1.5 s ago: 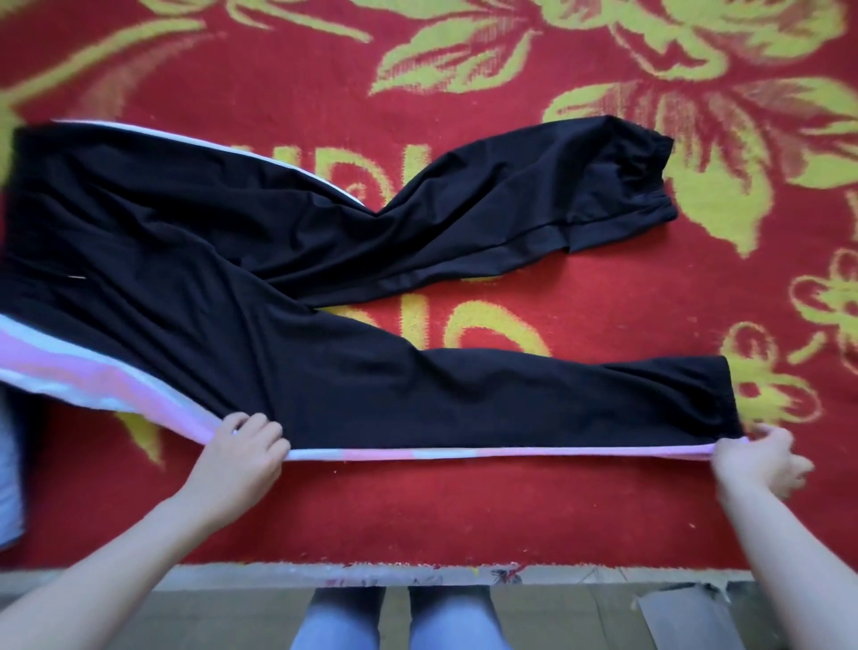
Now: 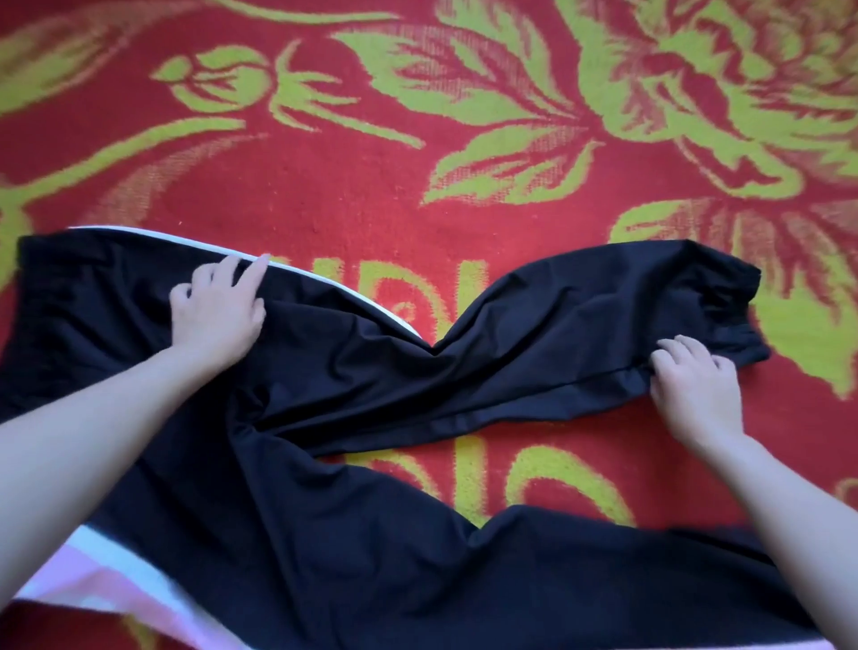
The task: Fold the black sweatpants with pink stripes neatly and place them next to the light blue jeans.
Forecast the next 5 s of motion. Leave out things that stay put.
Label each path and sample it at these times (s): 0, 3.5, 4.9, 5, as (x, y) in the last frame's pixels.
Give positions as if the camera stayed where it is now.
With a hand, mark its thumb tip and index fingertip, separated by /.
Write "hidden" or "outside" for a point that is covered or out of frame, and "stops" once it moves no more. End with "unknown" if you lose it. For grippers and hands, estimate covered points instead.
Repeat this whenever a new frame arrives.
black sweatpants with pink stripes: (349, 422) (437, 589) (277, 521) (279, 523)
left hand: (253, 297)/(254, 250) (332, 649)/(321, 593) (108, 649)/(118, 584) (100, 629)/(108, 573)
right hand: (661, 382)/(662, 383) (768, 588)/(826, 583) (447, 645)/(499, 597) (451, 646)/(507, 611)

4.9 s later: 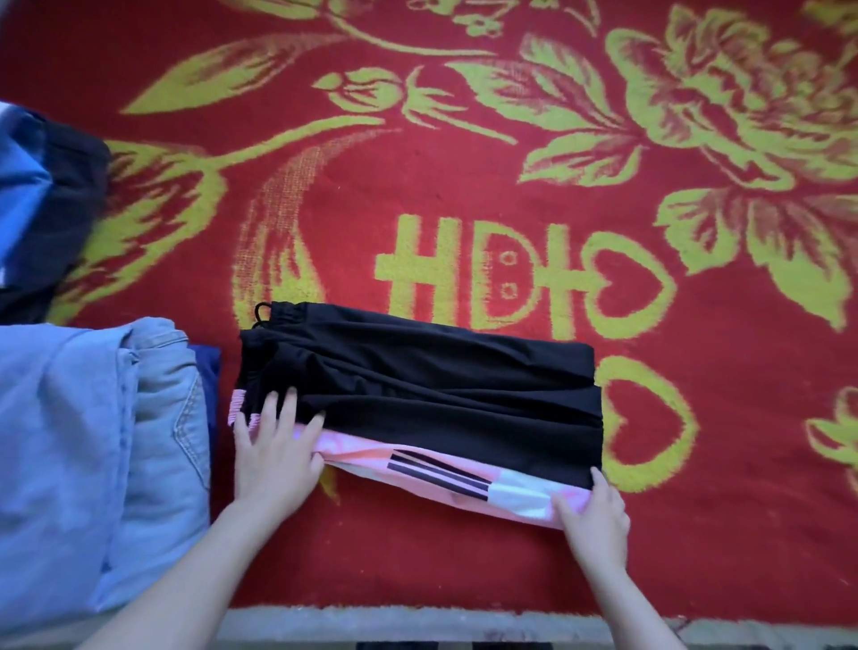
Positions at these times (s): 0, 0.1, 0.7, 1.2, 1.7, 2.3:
black sweatpants with pink stripes: (422, 402) (424, 404) (357, 364) (344, 381) (350, 365) outside
left hand: (299, 490)/(302, 445) (295, 473)/(297, 434) (233, 367)/(252, 354) (303, 491)/(335, 444) (253, 408)/(289, 378) outside
right hand: (559, 493)/(594, 464) (561, 495)/(598, 479) (286, 416)/(278, 378) (381, 573)/(388, 461) (440, 459)/(421, 442) (79, 332)/(23, 313)

